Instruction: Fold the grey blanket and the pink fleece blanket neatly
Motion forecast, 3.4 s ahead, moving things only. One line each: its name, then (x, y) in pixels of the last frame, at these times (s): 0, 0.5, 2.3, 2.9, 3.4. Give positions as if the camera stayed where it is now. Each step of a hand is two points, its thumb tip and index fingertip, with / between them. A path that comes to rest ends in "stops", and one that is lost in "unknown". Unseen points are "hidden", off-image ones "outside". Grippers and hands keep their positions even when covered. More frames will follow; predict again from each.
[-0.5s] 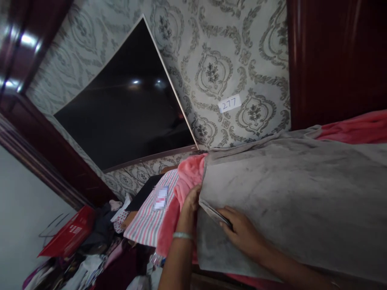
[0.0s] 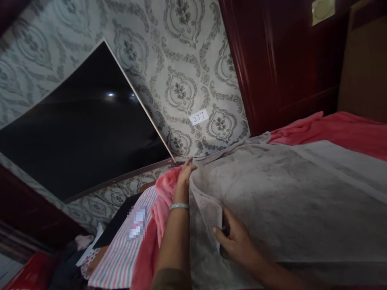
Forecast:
grey blanket with white stripes: (290, 205) (325, 204) (336, 204) (329, 211) (327, 205)
left hand: (196, 168)/(194, 158) (265, 174)/(261, 165) (231, 183)/(222, 177) (234, 188)/(227, 175) (235, 187)/(227, 175)

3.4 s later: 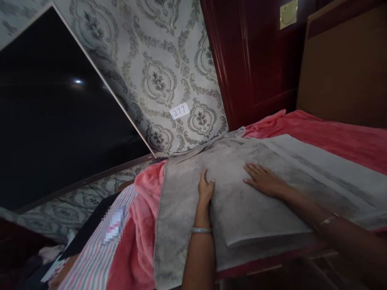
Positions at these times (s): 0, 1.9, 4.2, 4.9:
grey blanket with white stripes: (284, 190) (242, 199) (247, 200) (223, 197)
left hand: (213, 181)/(206, 170) (184, 180)/(181, 175) (215, 181)/(217, 173) (196, 173)/(194, 164)
right hand: (244, 180)/(244, 168) (194, 260)/(189, 243) unknown

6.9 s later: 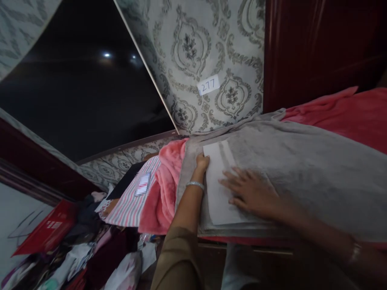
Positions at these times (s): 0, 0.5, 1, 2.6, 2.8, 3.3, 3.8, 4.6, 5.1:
grey blanket with white stripes: (236, 185) (237, 184) (237, 184) (230, 171) (231, 168) (261, 144) (250, 174) (252, 174) (247, 174)
left hand: (210, 154)/(207, 150) (236, 154)/(234, 145) (224, 147)/(221, 143) (205, 121)/(203, 119) (204, 114)/(200, 112) (182, 114)/(175, 117) (201, 168)/(200, 172) (195, 181)/(206, 177) (198, 167)/(202, 163)
right hand: (230, 199)/(219, 185) (230, 209)/(218, 191) (234, 211)/(219, 192) (272, 195)/(285, 174) (274, 208)/(281, 185) (347, 133)/(356, 113) (309, 154)/(304, 152) (323, 197)/(295, 187) (280, 179)/(269, 168)

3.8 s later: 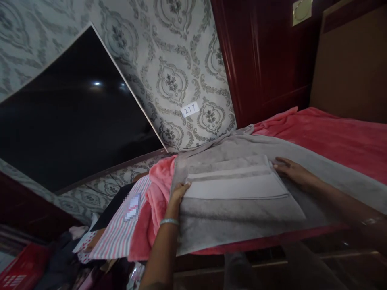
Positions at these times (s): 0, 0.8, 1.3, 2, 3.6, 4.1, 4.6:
left hand: (190, 184)/(190, 188) (185, 197)/(195, 191) (187, 182)/(191, 178) (207, 184)/(201, 174) (188, 185)/(187, 182) (190, 182)/(189, 186) unknown
right hand: (271, 161)/(270, 160) (288, 196)/(269, 191) (253, 185)/(245, 176) (239, 187)/(236, 174) (268, 184)/(267, 168) (270, 175)/(270, 167) (269, 178)/(273, 165)

